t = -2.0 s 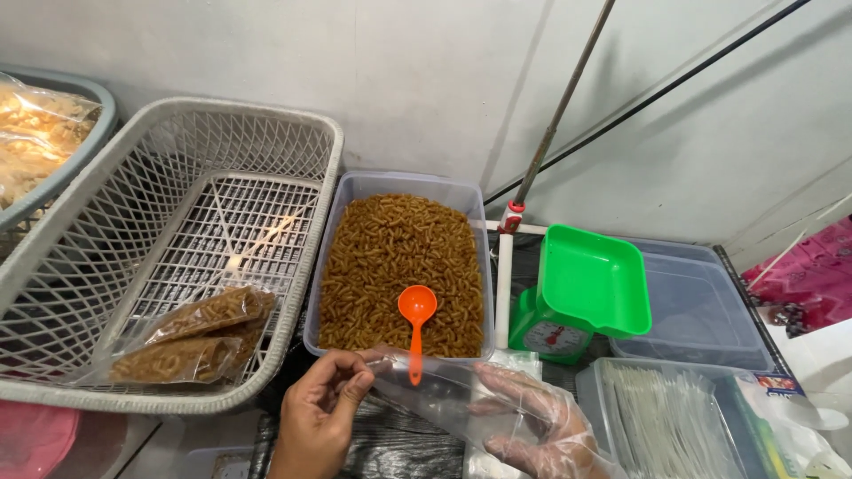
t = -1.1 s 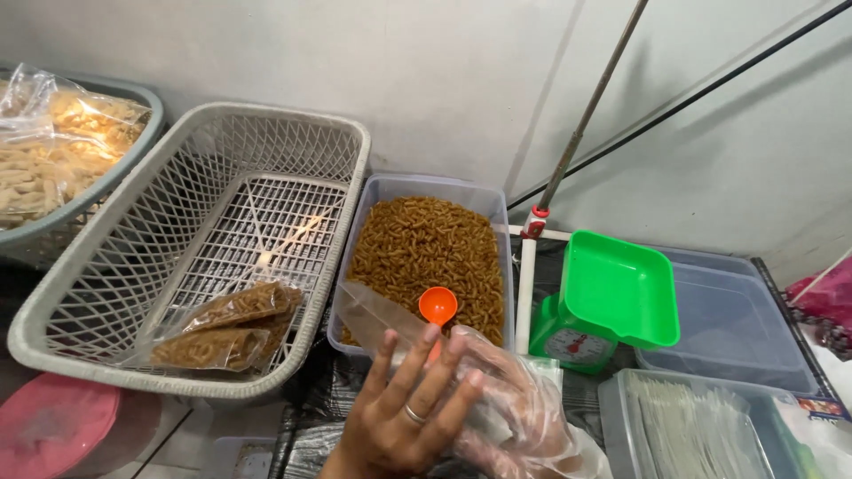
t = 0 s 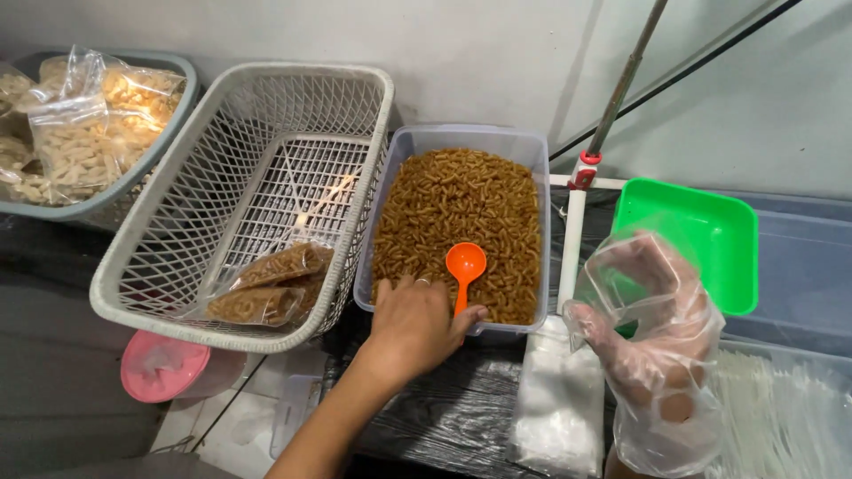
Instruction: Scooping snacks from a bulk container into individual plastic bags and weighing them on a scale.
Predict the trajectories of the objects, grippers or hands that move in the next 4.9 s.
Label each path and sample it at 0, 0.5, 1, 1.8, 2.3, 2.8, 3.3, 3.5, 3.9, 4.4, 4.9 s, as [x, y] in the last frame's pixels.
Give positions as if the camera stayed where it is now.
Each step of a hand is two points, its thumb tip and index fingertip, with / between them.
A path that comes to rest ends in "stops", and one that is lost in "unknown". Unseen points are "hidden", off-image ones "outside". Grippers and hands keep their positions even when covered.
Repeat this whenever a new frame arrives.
orange plastic scoop: [463, 277] [422, 243] [467, 255] [440, 252] [434, 242] [506, 261] [435, 213] [407, 220] [418, 235] [441, 260] [435, 250]
clear plastic snack bag: [616, 295] [610, 292] [620, 291] [574, 280] [532, 292] [530, 282] [571, 266] [583, 269] [568, 270] [556, 265] [535, 285]
left hand: [483, 309]/[438, 312] [404, 249]/[397, 257] [453, 274]/[443, 292] [428, 234]/[424, 252] [401, 221]/[405, 228] [496, 305]/[505, 279] [440, 245]/[440, 223] [423, 244]/[420, 229] [411, 245]/[406, 241] [423, 259]/[419, 260] [404, 240]/[402, 244]
right hand: [575, 310]/[633, 237] [568, 309]/[624, 238] [575, 311]/[633, 241] [541, 309]/[597, 233] [518, 320]/[545, 261] [498, 293]/[537, 253] [537, 288]/[594, 241] [548, 289]/[599, 241] [541, 294]/[589, 246] [530, 297]/[583, 241] [524, 316]/[561, 258]

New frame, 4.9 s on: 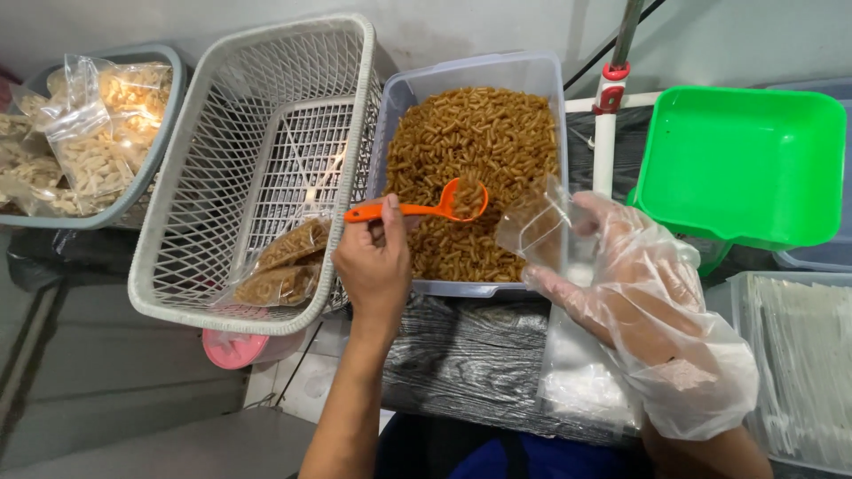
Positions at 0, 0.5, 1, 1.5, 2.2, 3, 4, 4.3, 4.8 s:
orange plastic scoop: [431, 210] [454, 229] [495, 222] [429, 203] [457, 226] [435, 224] [460, 236] [468, 241] [425, 209]
clear plastic snack bag: [549, 236] [535, 244] [544, 231] [596, 213] [588, 220] [562, 227] [539, 237] [534, 238] [547, 237]
left hand: [395, 204]/[397, 208] [427, 240]/[420, 229] [483, 304]/[481, 270] [429, 226]/[421, 204] [452, 236]/[452, 234] [419, 215]/[423, 218] [450, 240]/[445, 226] [474, 274]/[466, 245] [425, 279]/[412, 252]
right hand: [538, 272]/[579, 201] [514, 271]/[538, 216] [515, 251]/[557, 180] [555, 236]/[626, 157] [548, 245]/[619, 162] [536, 253]/[575, 177] [521, 270]/[563, 191] [510, 262]/[549, 188] [510, 250]/[553, 186]

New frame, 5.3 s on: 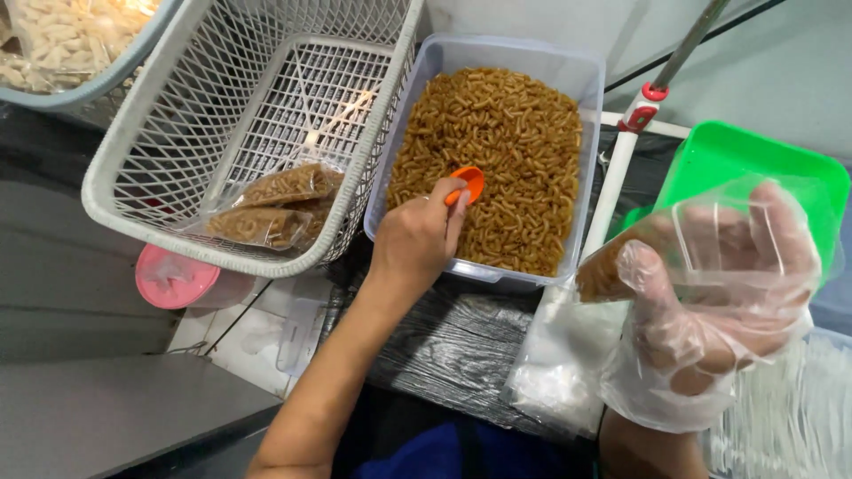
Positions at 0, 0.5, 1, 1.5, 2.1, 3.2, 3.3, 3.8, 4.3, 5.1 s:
orange plastic scoop: [459, 192] [469, 204] [473, 203] [469, 184] [485, 168] [482, 150] [476, 180] [487, 206] [481, 212] [473, 206]
clear plastic snack bag: [659, 255] [616, 226] [622, 223] [599, 221] [566, 229] [629, 216] [647, 220] [594, 209] [606, 215] [646, 229]
left hand: [462, 201]/[459, 186] [461, 200]/[456, 205] [464, 193]/[461, 204] [445, 156]/[443, 176] [466, 155]/[465, 159] [455, 194]/[455, 166] [463, 191]/[461, 169] [480, 209]/[474, 210] [471, 208]/[468, 210] [457, 190]/[454, 196]
right hand: [649, 231]/[721, 203] [560, 239]/[654, 164] [586, 238]/[655, 162] [590, 259]/[629, 195] [560, 261]/[599, 191] [582, 220]/[651, 171] [595, 223]/[698, 165] [540, 237]/[621, 161] [548, 240]/[621, 173] [587, 235]/[663, 164]

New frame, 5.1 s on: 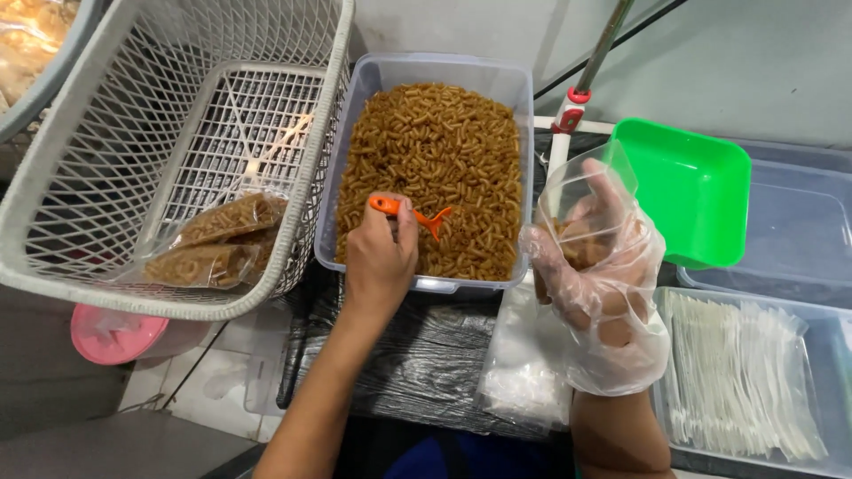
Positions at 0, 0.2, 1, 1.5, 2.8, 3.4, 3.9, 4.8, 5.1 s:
orange plastic scoop: [422, 220] [419, 217] [435, 191] [500, 223] [423, 230] [425, 228] [423, 228] [429, 235] [414, 229]
clear plastic snack bag: [579, 226] [569, 232] [513, 243] [534, 226] [734, 185] [703, 162] [695, 159] [689, 160] [676, 169]
left hand: [405, 206]/[403, 211] [403, 203]/[401, 204] [420, 187]/[415, 180] [491, 282]/[500, 257] [410, 237]/[410, 225] [408, 238]/[410, 223] [407, 234]/[410, 221] [411, 236]/[412, 225] [398, 235]/[397, 219]
right hand: [529, 238]/[585, 165] [528, 237]/[580, 169] [494, 263]/[528, 202] [491, 237]/[517, 191] [719, 136]/[804, 137] [687, 119]/[747, 115] [684, 128]/[771, 98] [664, 144]/[728, 112] [642, 128]/[698, 100]

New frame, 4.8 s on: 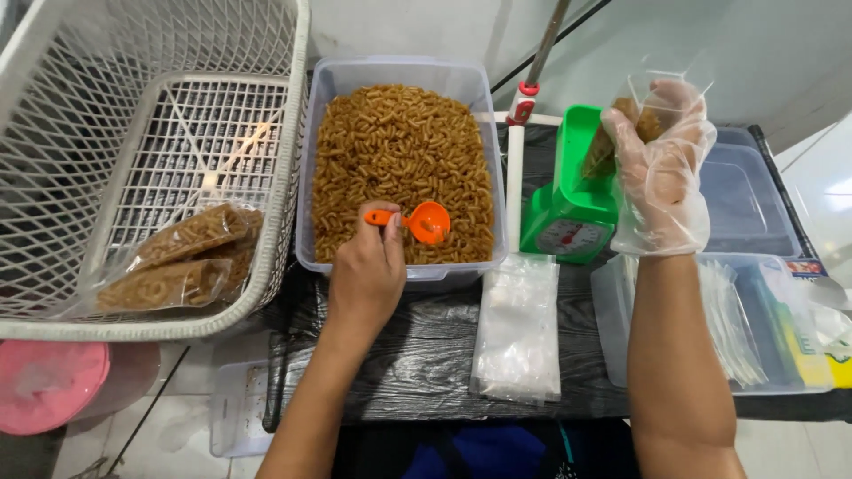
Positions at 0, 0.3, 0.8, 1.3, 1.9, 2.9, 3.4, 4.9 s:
orange plastic scoop: [411, 222] [398, 216] [374, 213] [378, 206] [379, 206] [398, 213] [405, 220] [406, 225]
clear plastic snack bag: [636, 128] [634, 129] [504, 150] [480, 188] [481, 180] [634, 135] [639, 135] [667, 135]
left hand: [394, 224]/[392, 215] [384, 222]/[380, 207] [360, 216]/[358, 205] [368, 207]/[365, 199] [370, 201]/[365, 195] [397, 222]/[383, 215] [412, 240]/[390, 239] [461, 300]/[426, 225]
right hand: [614, 115]/[663, 84] [600, 97]/[647, 66] [485, 125]/[496, 126] [459, 184]/[467, 148] [462, 188]/[476, 145] [641, 83]/[702, 61] [637, 90]/[730, 64] [635, 101]/[687, 90]

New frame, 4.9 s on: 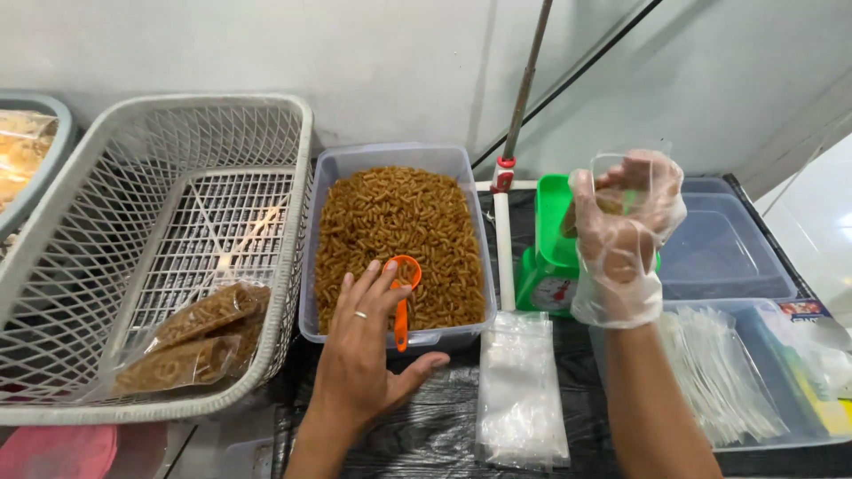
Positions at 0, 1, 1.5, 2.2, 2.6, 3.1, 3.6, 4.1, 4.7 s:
clear plastic snack bag: [612, 200] [450, 399] [440, 396] [426, 391] [426, 388] [422, 375] stops
left hand: [448, 359]/[409, 291] [470, 430]/[476, 351] [466, 422]/[460, 386] [403, 389]/[415, 379] [404, 383]/[413, 367] [407, 371]/[405, 364] [411, 379]/[412, 370] [418, 381]/[413, 377] [411, 383]/[411, 379]
right hand: [581, 173]/[622, 163] [458, 395]/[470, 348] [456, 382]/[454, 382] [439, 381]/[431, 379] [445, 369]/[446, 370] [444, 364]/[442, 356] [437, 373]/[432, 363] [438, 378]/[433, 373] [433, 372]/[440, 360]

